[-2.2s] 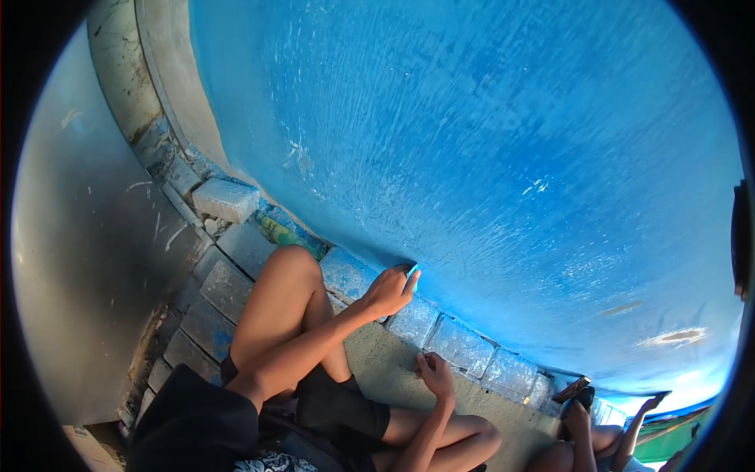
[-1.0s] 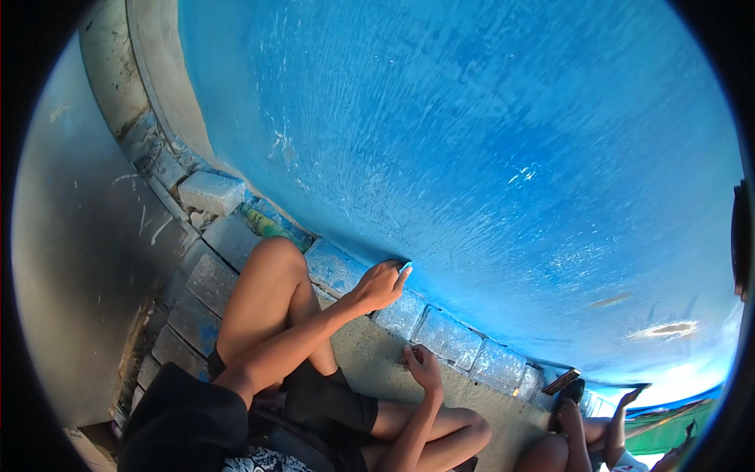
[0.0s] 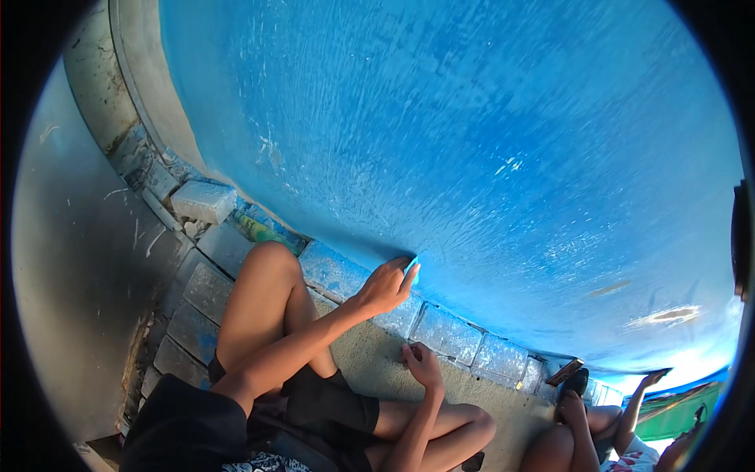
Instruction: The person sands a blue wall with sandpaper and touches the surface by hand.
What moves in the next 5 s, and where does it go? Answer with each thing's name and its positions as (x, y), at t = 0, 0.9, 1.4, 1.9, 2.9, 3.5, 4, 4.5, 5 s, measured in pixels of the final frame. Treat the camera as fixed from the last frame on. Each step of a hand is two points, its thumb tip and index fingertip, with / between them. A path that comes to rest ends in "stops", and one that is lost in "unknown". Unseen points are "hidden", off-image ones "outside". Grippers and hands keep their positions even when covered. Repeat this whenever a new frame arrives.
blue sandpaper sheet: (410, 267) (390, 267) (399, 270) (407, 263) (412, 272) (401, 271) (410, 270) (417, 261) (398, 264)
left hand: (412, 269)/(405, 274) (398, 268)/(390, 272) (406, 266)/(397, 276) (411, 259)/(403, 268) (414, 271)/(408, 274) (409, 270)/(403, 275) (418, 274)/(412, 277) (419, 264)/(412, 269) (405, 263)/(399, 267)

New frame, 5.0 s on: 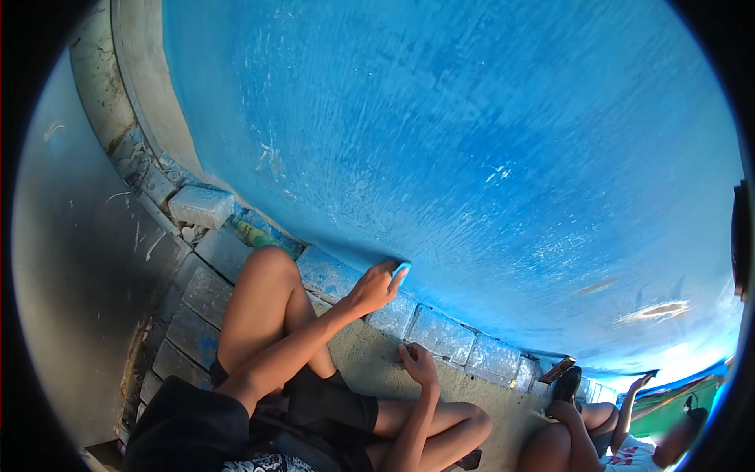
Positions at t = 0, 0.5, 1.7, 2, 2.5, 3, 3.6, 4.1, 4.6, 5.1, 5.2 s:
blue sandpaper sheet: (401, 270) (413, 271) (419, 268) (420, 269) (418, 272) (417, 275) (412, 279) (422, 273) (413, 278) (412, 278) (419, 278)
left hand: (407, 268)/(402, 273) (418, 274)/(412, 277) (423, 269)/(418, 273) (425, 271)/(419, 276) (422, 277)/(412, 282) (422, 276)/(411, 284) (418, 276)/(406, 284) (424, 270)/(413, 280) (418, 276)/(408, 283) (415, 279)/(408, 284) (422, 276)/(415, 281)

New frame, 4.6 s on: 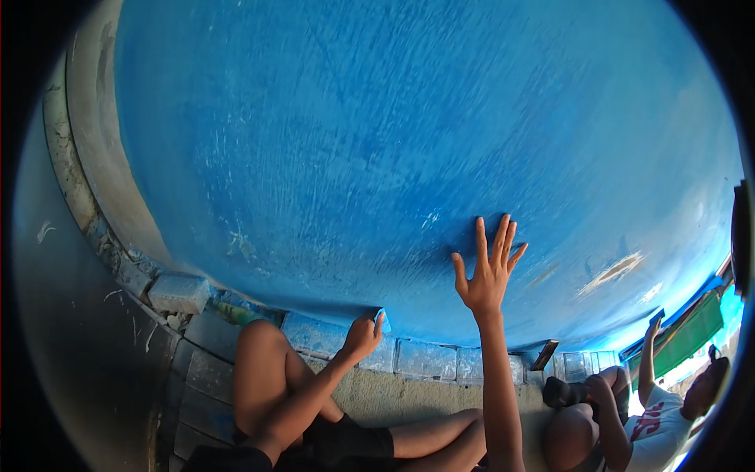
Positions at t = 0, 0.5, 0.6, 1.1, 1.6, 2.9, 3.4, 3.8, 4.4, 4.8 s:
blue sandpaper sheet: (381, 319) (380, 319) (386, 317) (379, 325) (371, 299) (361, 290) (359, 289) (349, 274) (362, 286) (396, 336)
left hand: (385, 316)/(378, 324) (384, 319)/(379, 325) (388, 315)/(384, 321) (381, 319)/(378, 323) (367, 307)/(365, 296) (364, 310)/(377, 289) (364, 308)/(370, 286) (359, 296)/(359, 272) (371, 315)/(373, 291) (389, 330)/(387, 325)
right hand: (459, 253)/(482, 221) (417, 362)/(452, 349) (412, 382)/(450, 379) (387, 396)/(431, 391) stops

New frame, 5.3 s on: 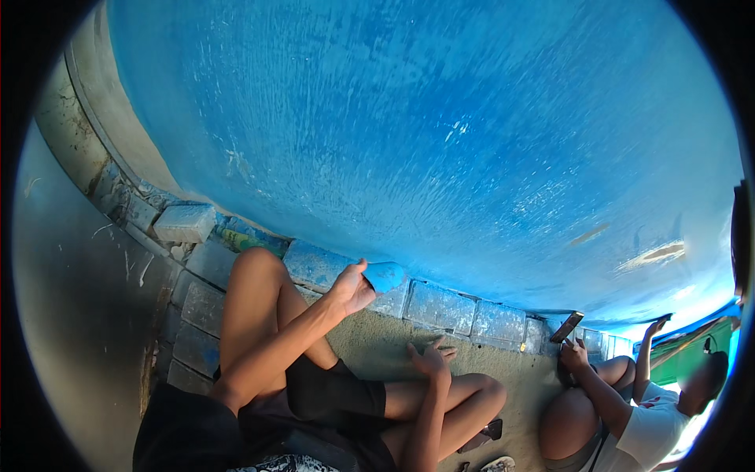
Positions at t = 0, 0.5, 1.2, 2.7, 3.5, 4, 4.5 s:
blue sandpaper sheet: (382, 277) (359, 196) (410, 212) (406, 321) (470, 238) (528, 254) (536, 269)
left hand: (366, 257)/(384, 259) (368, 220)/(348, 185) (401, 234)/(408, 208) (408, 317)/(410, 307) (411, 310)/(411, 300) (412, 303)/(413, 303) (409, 360)/(402, 346)

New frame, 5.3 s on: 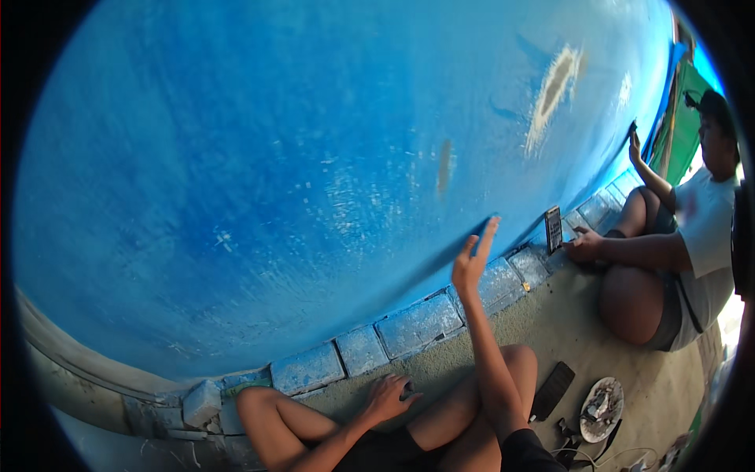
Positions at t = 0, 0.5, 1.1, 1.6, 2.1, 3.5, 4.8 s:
blue sandpaper sheet: (483, 236) (485, 248) (444, 237) (411, 252) (411, 253) (400, 268) (448, 244)
left hand: (420, 396)/(406, 387) (419, 392)/(406, 388) (419, 390)/(408, 385) (419, 388)/(408, 386) (414, 387)/(403, 385) stops
right hand: (470, 236)/(491, 219) (474, 244)/(492, 230) (429, 250)/(447, 220) (410, 265)/(423, 232) (407, 274)/(410, 242) (396, 291)/(405, 257) (431, 256)/(450, 228)

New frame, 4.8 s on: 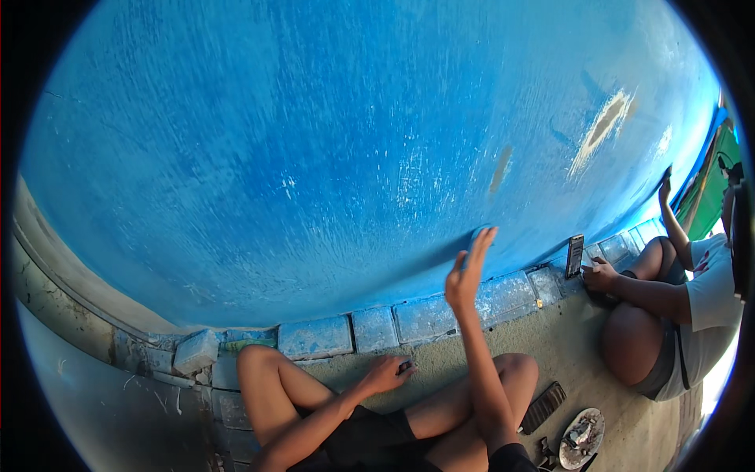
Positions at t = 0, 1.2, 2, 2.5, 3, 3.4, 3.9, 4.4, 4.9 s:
blue sandpaper sheet: (479, 242) (484, 238) (482, 243) (507, 243) (397, 266) (457, 250) (405, 336) (400, 347) (399, 339)
left hand: (413, 369)/(406, 367) (413, 368)/(406, 366) (409, 368)/(402, 366) (412, 368)/(405, 366) (413, 368)/(406, 367) (415, 367)/(410, 364) (397, 338)/(399, 327) (395, 327)/(390, 333) (383, 324)/(394, 332)
right hand: (461, 249)/(484, 228) (465, 244)/(491, 223) (462, 250)/(485, 227) (490, 252)/(511, 229) (400, 292)/(393, 253) (457, 265)/(475, 240) (413, 339)/(413, 325) (391, 247)/(404, 191) (345, 214)/(354, 159)

